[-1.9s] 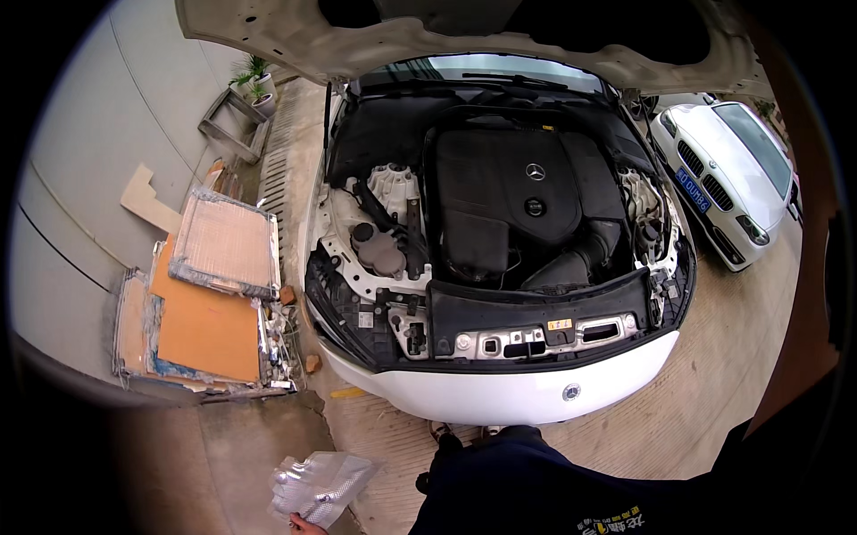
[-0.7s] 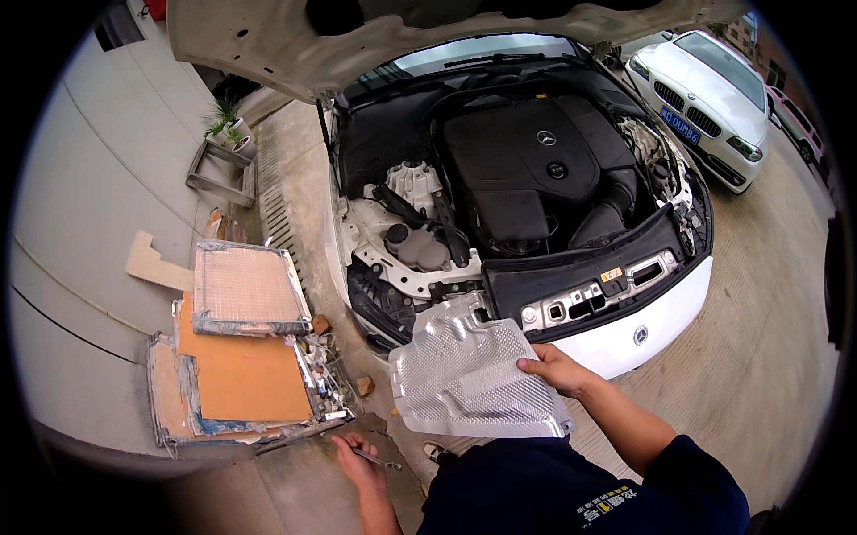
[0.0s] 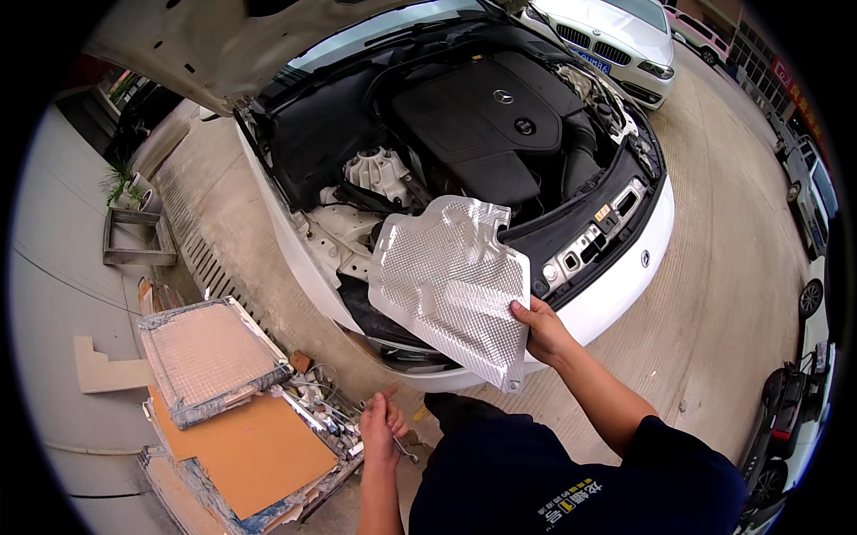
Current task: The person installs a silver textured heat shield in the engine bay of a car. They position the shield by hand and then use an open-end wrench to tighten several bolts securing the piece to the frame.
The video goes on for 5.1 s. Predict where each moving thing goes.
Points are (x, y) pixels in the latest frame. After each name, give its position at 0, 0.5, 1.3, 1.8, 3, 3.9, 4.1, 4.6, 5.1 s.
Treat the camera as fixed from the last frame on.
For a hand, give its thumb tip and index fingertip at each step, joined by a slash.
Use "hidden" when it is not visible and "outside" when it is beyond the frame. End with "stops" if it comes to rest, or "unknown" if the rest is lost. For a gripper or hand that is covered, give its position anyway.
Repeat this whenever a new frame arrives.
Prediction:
silver textured heat shield: (450, 288) (434, 220) (427, 222) (425, 182) (436, 187) (460, 199) (452, 212) (467, 198) (401, 184)
metal wrench: (402, 447) (374, 349) (326, 189) (341, 159) (354, 155) (360, 171) (355, 179) (338, 191) (346, 168)
left hand: (377, 392)/(396, 389) (384, 293)/(389, 312) (347, 195)/(349, 210) (361, 166)/(358, 180) (372, 151)/(362, 171) (378, 180)/(382, 186) (374, 188)/(377, 191) (360, 171)/(367, 181) (365, 174)/(362, 184)
right hand: (512, 301)/(500, 296) (460, 247)/(452, 243) (425, 256)/(466, 263) (449, 201)/(450, 196) (452, 191)/(456, 194) (477, 229)/(477, 235) (454, 241)/(455, 244) (428, 230)/(435, 232) (352, 234)/(363, 216)

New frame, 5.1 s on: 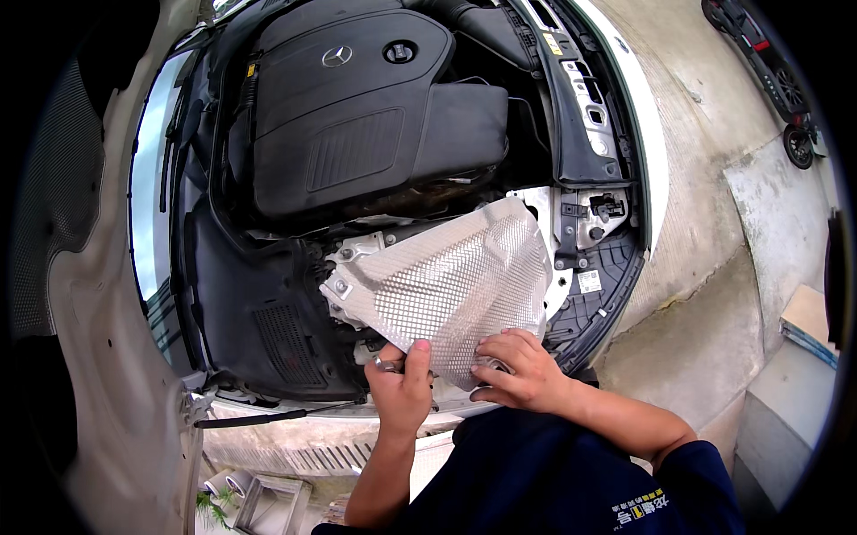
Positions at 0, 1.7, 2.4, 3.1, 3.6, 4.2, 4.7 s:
silver textured heat shield: (449, 288) (465, 328) (393, 370) (460, 274) (444, 221) (441, 225) (434, 221)
metal wrench: (391, 365) (396, 368) (317, 427) (334, 340) (341, 273) (345, 281) (344, 263)
left hand: (417, 341)/(427, 350) (343, 310)/(382, 295) (312, 402)/(313, 391) (374, 326)/(374, 307) (380, 263)/(379, 256) (382, 259)/(368, 264) (356, 244)/(373, 260)
right hand: (489, 387)/(480, 370) (557, 338)/(552, 337) (523, 376)/(506, 360) (569, 245)/(544, 217) (529, 200)/(522, 204) (513, 206)/(523, 202) (513, 202)/(523, 203)

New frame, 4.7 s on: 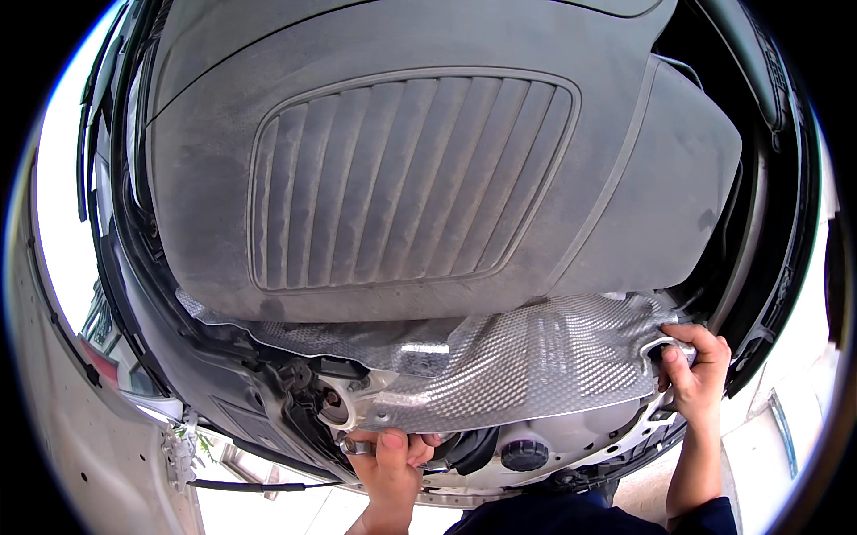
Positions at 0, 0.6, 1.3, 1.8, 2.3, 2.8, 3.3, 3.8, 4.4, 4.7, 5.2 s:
silver textured heat shield: (536, 361) (563, 375) outside hidden hidden outside outside outside (564, 389) (552, 361) (553, 350)
metal wrench: (359, 448) (347, 465) hidden hidden outside outside outside outside (330, 476) (318, 448) (341, 435)
left hand: (383, 430)/(407, 405) (422, 424)/(390, 412) unknown
right hand: (660, 347)/(665, 335) (705, 350)/(697, 345) outside unknown

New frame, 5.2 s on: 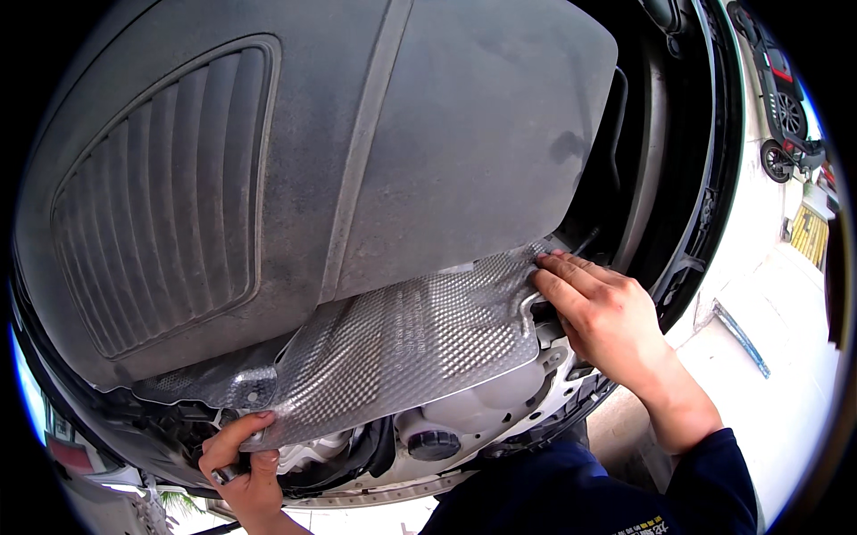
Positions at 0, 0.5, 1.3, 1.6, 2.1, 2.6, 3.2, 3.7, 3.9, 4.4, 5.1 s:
silver textured heat shield: (404, 345) (421, 351) (387, 334) (383, 332) (383, 331) (373, 335) (373, 328) (379, 330) (378, 331) (384, 328) (379, 274)
metal wrench: (228, 473) (245, 491) (200, 458) (189, 453) (183, 451) (190, 456) (185, 457) (199, 452) (187, 458) (189, 457) (149, 396)
left hand: (269, 451)/(249, 425) (280, 457)/(265, 429) (234, 412)/(222, 390) (227, 408)/(212, 384) (221, 405)/(209, 382) (221, 403)/(215, 381) (205, 398)/(201, 375) (225, 397)/(224, 380) (202, 399)/(202, 378) (204, 401)/(204, 379) (196, 345)/(195, 329)
right hand: (568, 301)/(546, 274) (587, 293)/(565, 267) (531, 311)/(525, 272) (521, 314)/(520, 270) (516, 309)/(518, 264) (494, 324)/(501, 270) (523, 287)/(522, 277) (526, 285)/(525, 272) (530, 286)/(527, 272) (524, 283)/(521, 267) (507, 248)/(507, 222)

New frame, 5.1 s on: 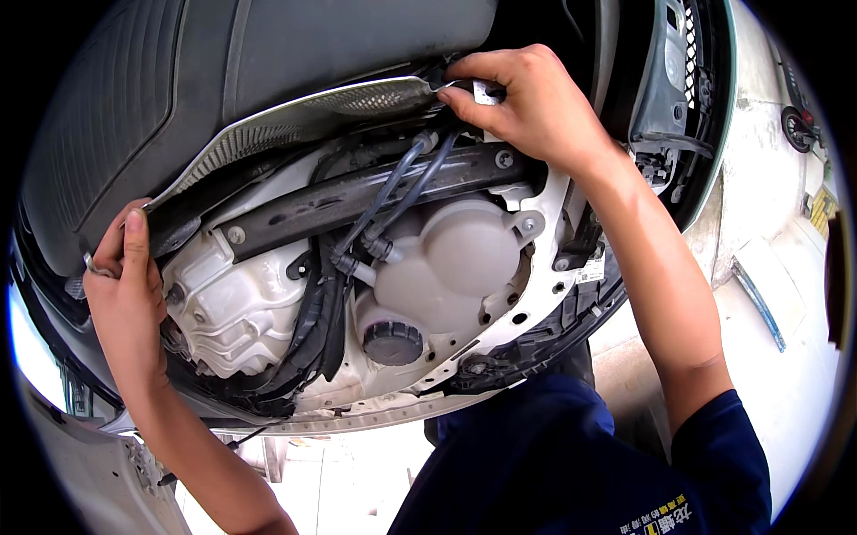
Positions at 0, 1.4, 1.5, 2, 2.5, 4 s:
silver textured heat shield: (301, 120) (291, 116) (291, 116) (287, 121) (282, 127) (301, 128)
metal wrench: (96, 266) (84, 252) (83, 252) (99, 270) (111, 282) (171, 217)
left hand: (137, 207)/(148, 210) (132, 190)/(136, 199) (132, 191)/(135, 201) (135, 203)/(144, 210) (147, 208)/(154, 217) (249, 163)/(211, 137)
right hand: (449, 94)/(453, 75) (455, 81)/(471, 69) (454, 82)/(468, 72) (457, 84)/(467, 76) (466, 88)/(472, 77) (420, 110)/(433, 102)

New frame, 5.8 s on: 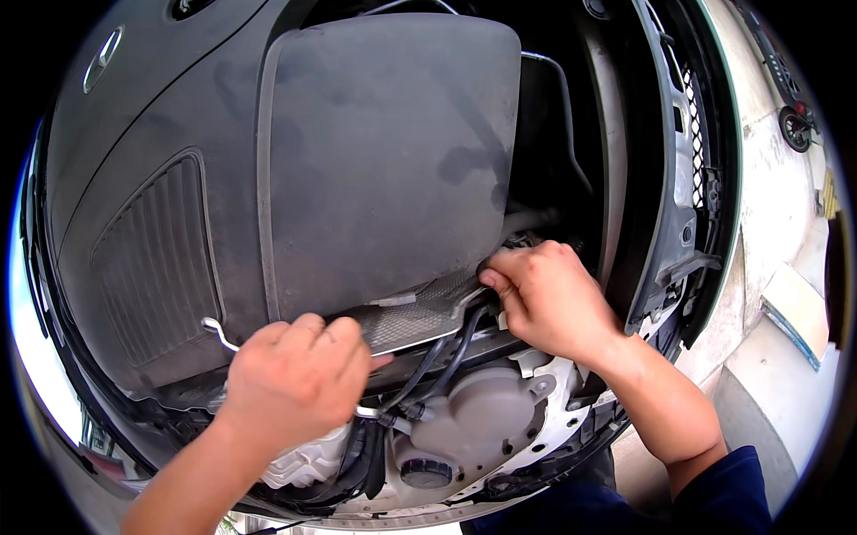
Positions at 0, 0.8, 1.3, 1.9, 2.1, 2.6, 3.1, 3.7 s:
silver textured heat shield: (395, 321) (381, 327) (381, 325) (384, 328) (385, 332) (387, 335) (388, 340) (388, 326)
metal wrench: (288, 374) (270, 378) (263, 367) (266, 378) (265, 383) (268, 391) (281, 408) (291, 382)
left hand: (369, 360)/(339, 363) (355, 363)/(318, 353) (354, 359)/(316, 346) (355, 366)/(316, 354) (355, 371)/(321, 357) (354, 378)/(318, 362) (359, 392)/(332, 382) (364, 373)/(337, 385)
right hand: (499, 275)/(502, 276) (513, 335)/(508, 256) (504, 340)/(503, 268) (500, 336)/(500, 267) (500, 336)/(500, 276) (500, 339)/(503, 282) (507, 336)/(504, 299) (512, 314)/(506, 288)

